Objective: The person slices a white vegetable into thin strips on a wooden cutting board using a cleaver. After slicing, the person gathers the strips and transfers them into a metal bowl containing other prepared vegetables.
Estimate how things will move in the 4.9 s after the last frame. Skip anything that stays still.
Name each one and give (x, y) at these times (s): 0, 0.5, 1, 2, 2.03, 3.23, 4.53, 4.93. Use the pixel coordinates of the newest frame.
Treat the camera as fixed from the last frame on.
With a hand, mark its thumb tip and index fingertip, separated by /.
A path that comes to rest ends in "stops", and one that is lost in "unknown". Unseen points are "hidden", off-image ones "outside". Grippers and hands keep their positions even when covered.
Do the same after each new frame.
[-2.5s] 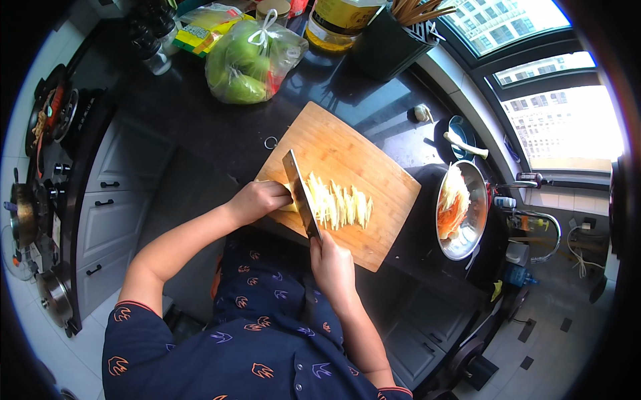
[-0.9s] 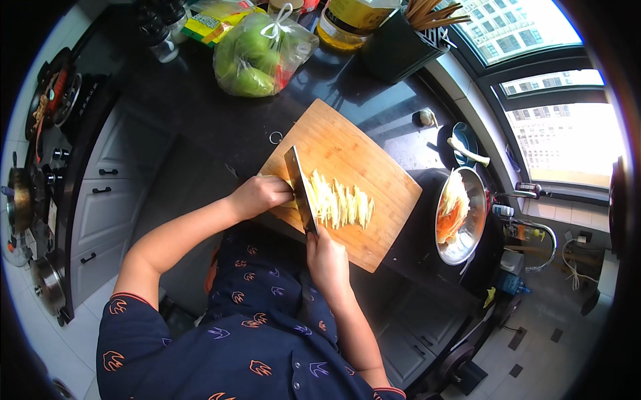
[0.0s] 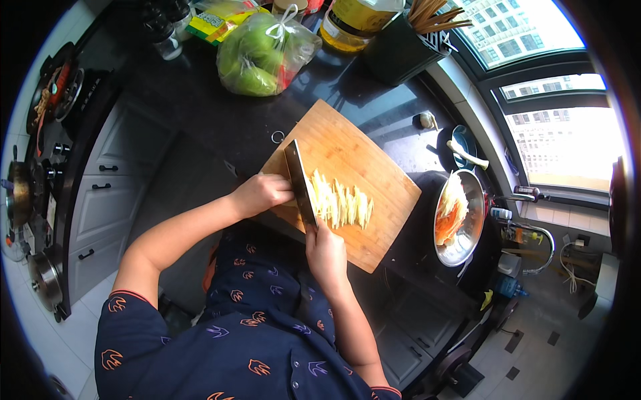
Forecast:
left hand: (285, 196)/(291, 197) (285, 195)/(290, 197) (287, 195)/(291, 195) (269, 197)/(282, 182) (267, 198)/(281, 182) (276, 192)/(281, 192) stops

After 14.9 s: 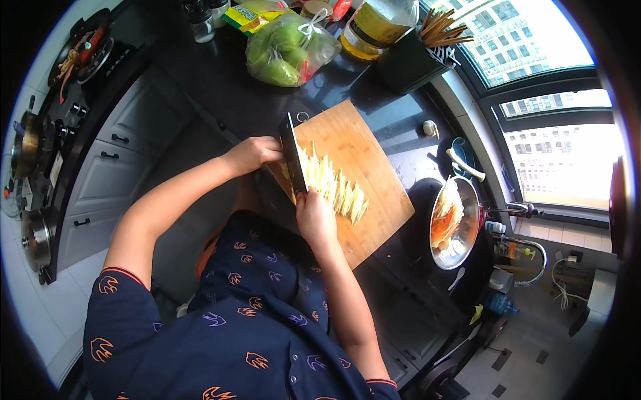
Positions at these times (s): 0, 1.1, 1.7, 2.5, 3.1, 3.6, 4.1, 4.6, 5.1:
steel cleaver: (293, 154) (303, 164) (348, 185) (324, 182) (338, 185) (334, 197) (331, 204) (335, 193) (334, 197)
stack of pale potato slices: (283, 167) (284, 168) (283, 171) (309, 176) (318, 179) (317, 177) (312, 175) (310, 180) (304, 175)
pile of pale potato strips: (335, 186) (341, 192) (363, 196) (354, 191) stops
left hand: (271, 160)/(280, 161) (271, 162)/(279, 162) (277, 170)/(280, 166) (302, 178)/(305, 174) (310, 180)/(312, 177) (307, 181)/(312, 177) (303, 186)/(311, 185) (303, 176)/(314, 175) (305, 169)/(313, 169)
right hand: (300, 195)/(304, 198) (310, 202)/(314, 209) (343, 221)/(343, 224) (325, 217)/(325, 221) (337, 222)/(337, 225) (333, 236)/(333, 241) (331, 245)/(331, 248) (336, 233)/(336, 238) (332, 236)/(333, 240)

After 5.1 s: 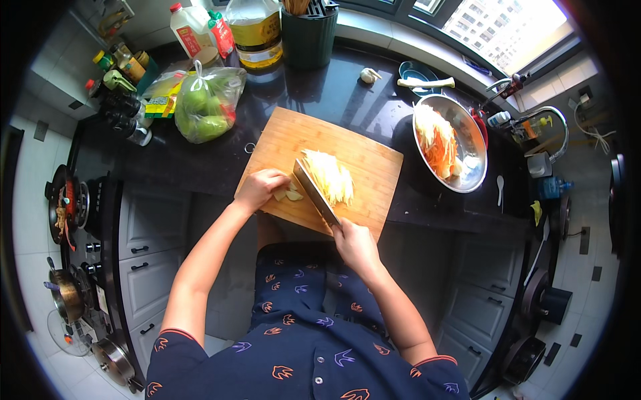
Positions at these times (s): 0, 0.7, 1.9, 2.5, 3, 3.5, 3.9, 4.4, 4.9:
steel cleaver: (316, 193) (311, 191) (299, 182) (299, 178) (298, 176) stops
right hand: (334, 227)/(339, 229) (337, 225)/(341, 229) (321, 216)/(325, 218) (321, 211)/(326, 213) (321, 210)/(325, 213) stops

